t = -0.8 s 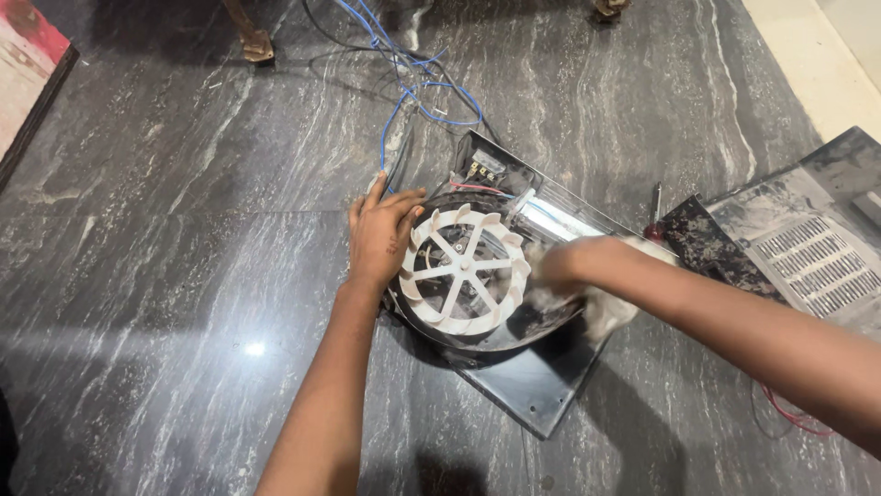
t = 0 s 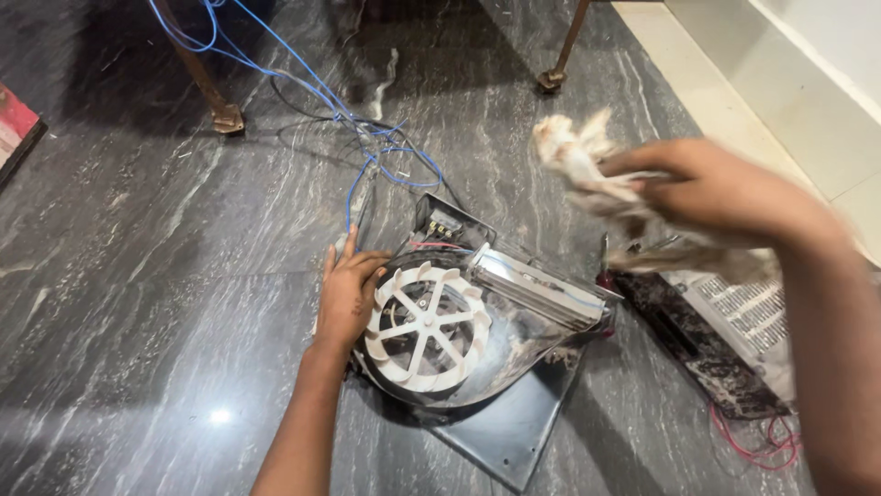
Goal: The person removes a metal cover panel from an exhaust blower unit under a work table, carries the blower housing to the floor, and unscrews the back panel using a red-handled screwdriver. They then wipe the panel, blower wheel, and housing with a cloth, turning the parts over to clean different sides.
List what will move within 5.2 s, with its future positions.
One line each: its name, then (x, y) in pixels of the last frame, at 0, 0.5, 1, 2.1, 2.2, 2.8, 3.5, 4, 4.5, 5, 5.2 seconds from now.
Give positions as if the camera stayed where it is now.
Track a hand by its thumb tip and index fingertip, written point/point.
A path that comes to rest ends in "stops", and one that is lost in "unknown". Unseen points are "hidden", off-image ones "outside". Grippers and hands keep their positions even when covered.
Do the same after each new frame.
dirty white cloth: (613, 193) (560, 291) (541, 280) (585, 301) (568, 288) (581, 298) (488, 271) (553, 303) (532, 292) (568, 315) (563, 306)
left hand: (391, 261)/(398, 250) (378, 269)/(388, 254) (368, 273)/(378, 260) (361, 288)/(372, 271) stops
right hand: (640, 198)/(606, 181) (550, 283)/(514, 259) (501, 266)/(477, 213) (524, 265)/(535, 262) (498, 254)/(509, 248) (540, 270)/(530, 248) (443, 236)/(436, 205) (545, 278)/(545, 262) (493, 256)/(504, 242) (589, 275)/(579, 267) (545, 261)/(546, 255)

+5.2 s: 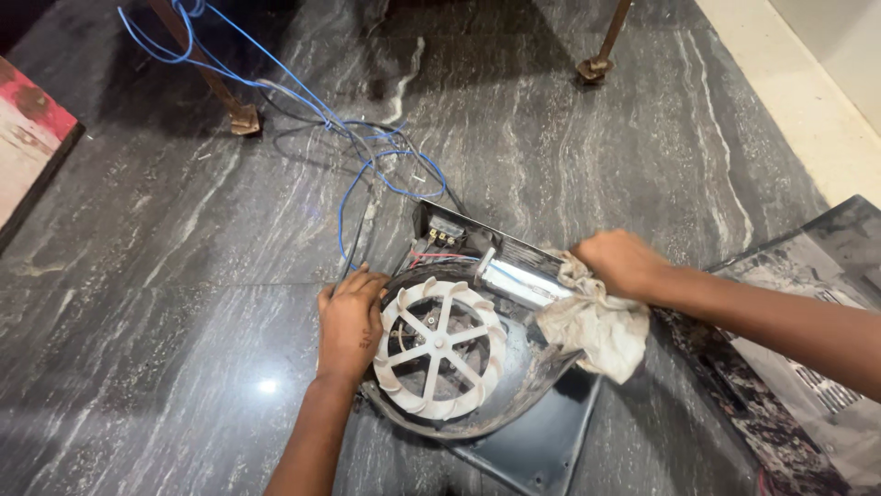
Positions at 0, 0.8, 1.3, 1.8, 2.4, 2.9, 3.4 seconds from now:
dirty white cloth: (596, 324) (685, 148) (556, 245) (645, 303) (718, 294) (726, 169) (703, 208)
black blower housing with white wheel: (482, 355) (491, 326) (488, 323) (512, 354) (528, 334) (494, 240) (458, 236)
left hand: (375, 296)/(387, 280) (377, 267)/(384, 254) (378, 271)/(387, 258) (594, 424)/(557, 326) (588, 441)/(556, 265) (523, 266)/(507, 143) (498, 174)/(460, 109)
right hand: (579, 273)/(580, 266) (704, 131)/(701, 124) (557, 242)/(570, 232) (622, 281)/(634, 265) (606, 221)/(602, 226) (701, 71)/(686, 99) (714, 84)/(685, 120)

